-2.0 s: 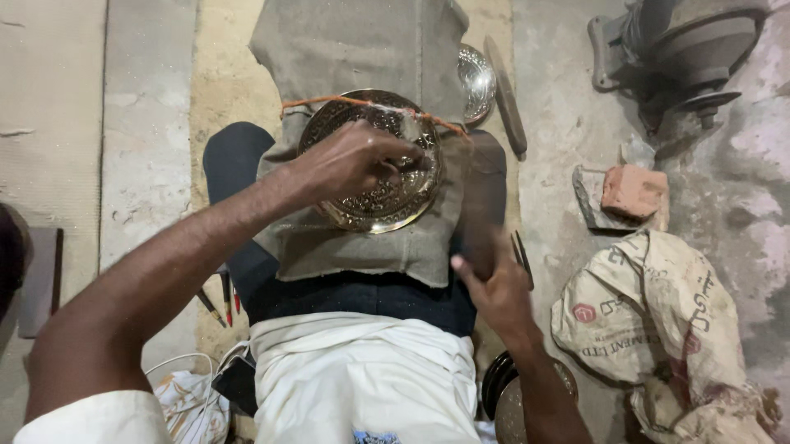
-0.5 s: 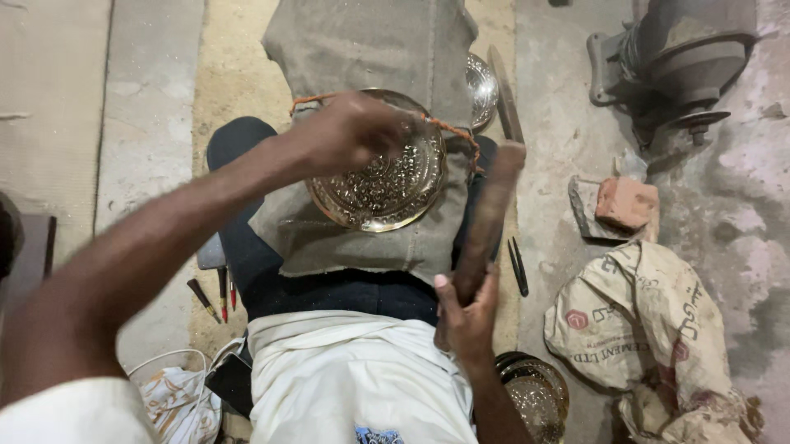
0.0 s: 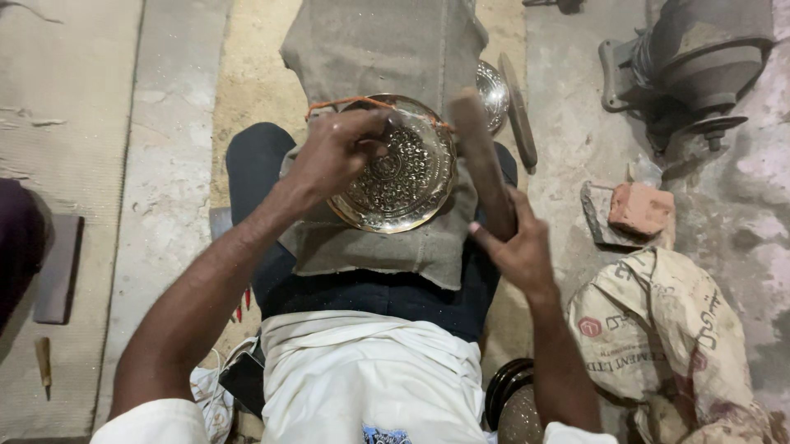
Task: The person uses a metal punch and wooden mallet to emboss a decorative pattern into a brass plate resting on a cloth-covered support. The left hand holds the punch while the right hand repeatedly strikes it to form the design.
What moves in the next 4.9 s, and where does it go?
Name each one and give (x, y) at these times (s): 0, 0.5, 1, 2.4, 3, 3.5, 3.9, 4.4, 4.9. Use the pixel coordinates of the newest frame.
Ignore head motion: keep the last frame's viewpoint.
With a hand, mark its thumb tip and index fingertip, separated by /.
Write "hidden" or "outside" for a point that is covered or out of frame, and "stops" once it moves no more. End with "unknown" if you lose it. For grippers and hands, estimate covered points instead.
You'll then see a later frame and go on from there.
long wooden mallet stick: (488, 175) (473, 144) (489, 137) (481, 121) (467, 113) (480, 117) (489, 118) (498, 114) (475, 123)
metal punch with dark handle: (384, 128) (378, 133) (372, 135) (355, 149) (358, 151) (354, 167) (351, 171) (350, 180) (350, 186)
left hand: (384, 142)/(400, 121) (380, 134)/(385, 133) (371, 140)/(387, 121) (356, 154)/(372, 137) (375, 156)/(367, 139) (371, 163)/(361, 151) (372, 167)/(365, 157) (375, 170)/(367, 161) (375, 175)/(369, 179)
right hand: (474, 227)/(499, 183) (513, 175)/(508, 138) (515, 166)/(510, 132) (507, 131)/(507, 111) (502, 127)/(502, 103) (483, 129)/(494, 107) (488, 131)/(494, 100) (492, 121)/(496, 103) (478, 131)/(494, 107)

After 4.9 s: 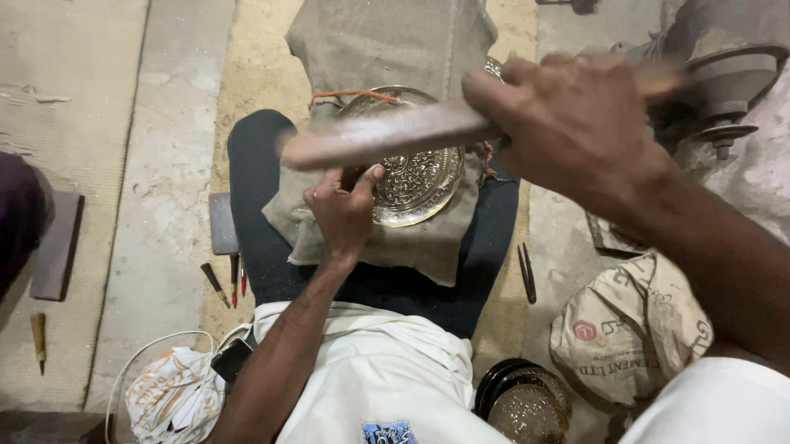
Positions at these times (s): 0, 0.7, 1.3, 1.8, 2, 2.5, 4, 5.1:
long wooden mallet stick: (479, 120) (470, 131) (441, 138) (485, 80) (491, 154) (472, 191) (486, 167) (497, 98)
metal punch with dark handle: (351, 178) (349, 185) (303, 159) (403, 124) (415, 134) (415, 132) (398, 142) (386, 132)
left hand: (376, 168)/(371, 171) (377, 173)/(378, 174) (331, 154)/(314, 132) (387, 133)/(421, 108) (407, 142)/(436, 136) (401, 141)/(424, 141) (392, 152)/(407, 138) (386, 140)/(395, 119)
right hand: (481, 128)/(498, 104) (483, 135)/(498, 110) (492, 174)/(492, 144) (456, 149)/(484, 124) (462, 219)/(497, 191) (479, 240)/(508, 211) (505, 209)/(522, 174) (508, 159)/(513, 116)

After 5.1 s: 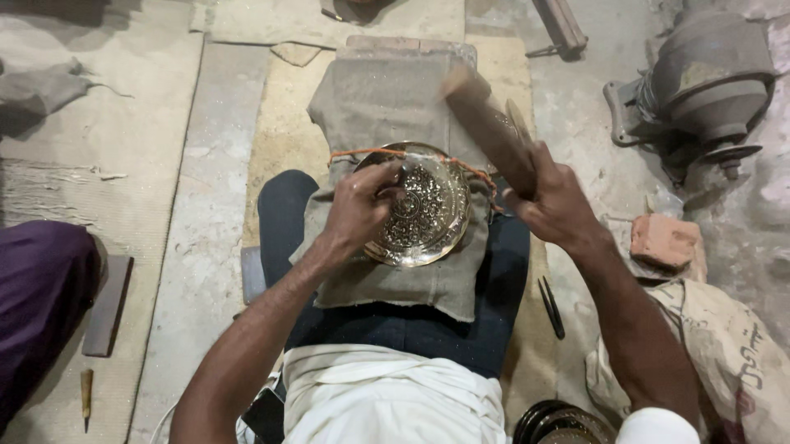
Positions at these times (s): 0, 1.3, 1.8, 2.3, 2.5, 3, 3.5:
long wooden mallet stick: (497, 142) (494, 129) (484, 149) (501, 169) (498, 168) (500, 158) (450, 160)
metal punch with dark handle: (397, 180) (393, 179) (386, 181) (376, 192) (371, 196) (369, 208) (371, 203)
left hand: (398, 188)/(406, 168) (390, 189)/(400, 168) (384, 194)/(397, 169) (373, 203)/(385, 165) (373, 205)/(382, 170) (388, 205)/(378, 188) (386, 205)/(382, 196)
right hand: (515, 196)/(515, 156) (499, 183)/(500, 153) (525, 191)/(512, 171) (529, 180)/(515, 164) (519, 178)/(512, 162) (512, 180)/(508, 163) (499, 186)/(493, 156)

